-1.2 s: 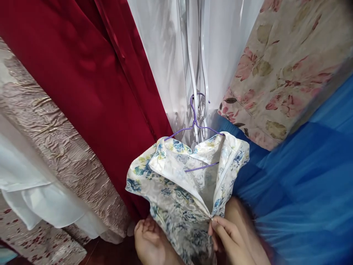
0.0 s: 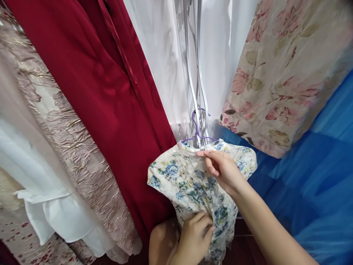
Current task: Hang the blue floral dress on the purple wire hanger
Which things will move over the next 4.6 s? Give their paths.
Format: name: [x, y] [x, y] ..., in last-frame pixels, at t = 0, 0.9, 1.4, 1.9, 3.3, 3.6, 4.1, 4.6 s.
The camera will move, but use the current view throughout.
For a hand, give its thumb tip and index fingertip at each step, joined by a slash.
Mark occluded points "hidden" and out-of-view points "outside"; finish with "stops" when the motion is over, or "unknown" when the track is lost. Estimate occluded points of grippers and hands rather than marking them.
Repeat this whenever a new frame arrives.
blue floral dress: [201, 191] [204, 186] [203, 179] [212, 184] [238, 201] [223, 200] [215, 193] [209, 193]
purple wire hanger: [199, 138] [199, 138] [199, 138] [199, 138] hidden [199, 144] [196, 146] [192, 143]
left hand: [210, 226]/[213, 229] [175, 144]/[176, 145] [166, 143]/[168, 142] [173, 170]/[173, 172] [215, 210]/[214, 201] [192, 206]/[190, 207] [173, 167]/[174, 170] [164, 158]/[159, 145]
right hand: [206, 152]/[198, 156] [210, 171]/[208, 181] [202, 180]/[201, 190] [210, 181]/[205, 184] unknown

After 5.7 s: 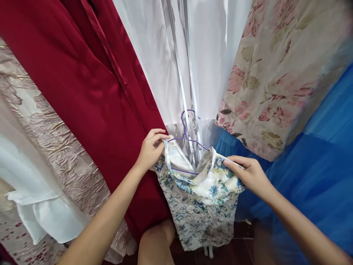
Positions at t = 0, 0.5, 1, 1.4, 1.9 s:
left hand: [163, 142]/[168, 138] [154, 156]/[157, 161] [155, 159]/[154, 158] [147, 162]/[150, 160] [147, 161]/[151, 163]
right hand: [224, 162]/[223, 167] [245, 147]/[233, 161] [256, 177]/[249, 169] [256, 167]/[248, 164] [257, 167]/[240, 164]

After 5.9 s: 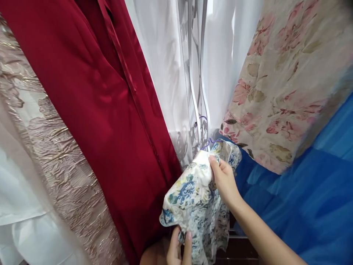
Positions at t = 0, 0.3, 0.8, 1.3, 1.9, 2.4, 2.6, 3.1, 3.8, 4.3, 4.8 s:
blue floral dress: [199, 202] [201, 200] [196, 205] [217, 204] [217, 207] [218, 211] [217, 197] [228, 204] [230, 239] outside [209, 226]
right hand: [211, 157]/[212, 167] [221, 189]/[222, 186] [210, 191]/[212, 197] [218, 234]/[221, 259] [212, 164]/[210, 174] [214, 179]/[221, 192] [213, 192]/[223, 205] [223, 235]/[233, 248] [244, 241]/[228, 234] [266, 244]/[237, 209] [232, 183]/[225, 175]

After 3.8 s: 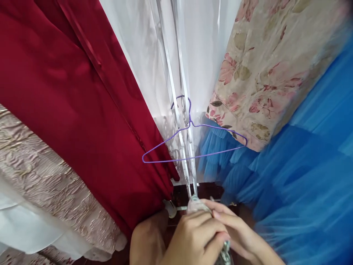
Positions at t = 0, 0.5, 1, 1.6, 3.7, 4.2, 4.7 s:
blue floral dress: [201, 210] [216, 239] [188, 201] [192, 198] hidden hidden [169, 199]
purple wire hanger: [193, 140] [193, 140] [193, 140] [198, 147] hidden [174, 138] [174, 138]
left hand: [226, 238]/[233, 243] [175, 240]/[177, 236] [134, 173]/[145, 172] [160, 149]/[165, 142] unknown
right hand: [213, 211]/[201, 206] [226, 212]/[207, 185] [210, 163]/[205, 157] [228, 182]/[222, 155] unknown

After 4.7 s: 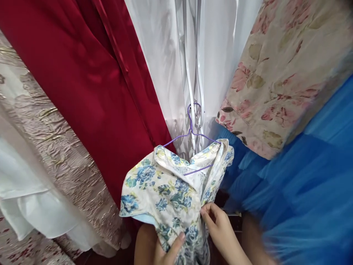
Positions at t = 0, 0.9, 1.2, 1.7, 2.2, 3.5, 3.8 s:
blue floral dress: [179, 199] [194, 202] [191, 198] [190, 193] [200, 195] [203, 203] [203, 197]
purple wire hanger: [192, 144] [192, 144] [192, 144] [192, 144] [192, 144] [187, 142] [184, 146]
left hand: [176, 227]/[171, 219] [202, 244]/[201, 253] [198, 225]/[196, 212] [182, 149]/[182, 156] [157, 171]/[157, 178] [165, 204]/[169, 196] [156, 181]/[159, 182]
right hand: [202, 208]/[203, 218] [196, 156]/[197, 157] [200, 150]/[201, 153] [197, 166]/[200, 175] [202, 213]/[204, 218] [215, 147]/[213, 147] [218, 153]/[210, 146]

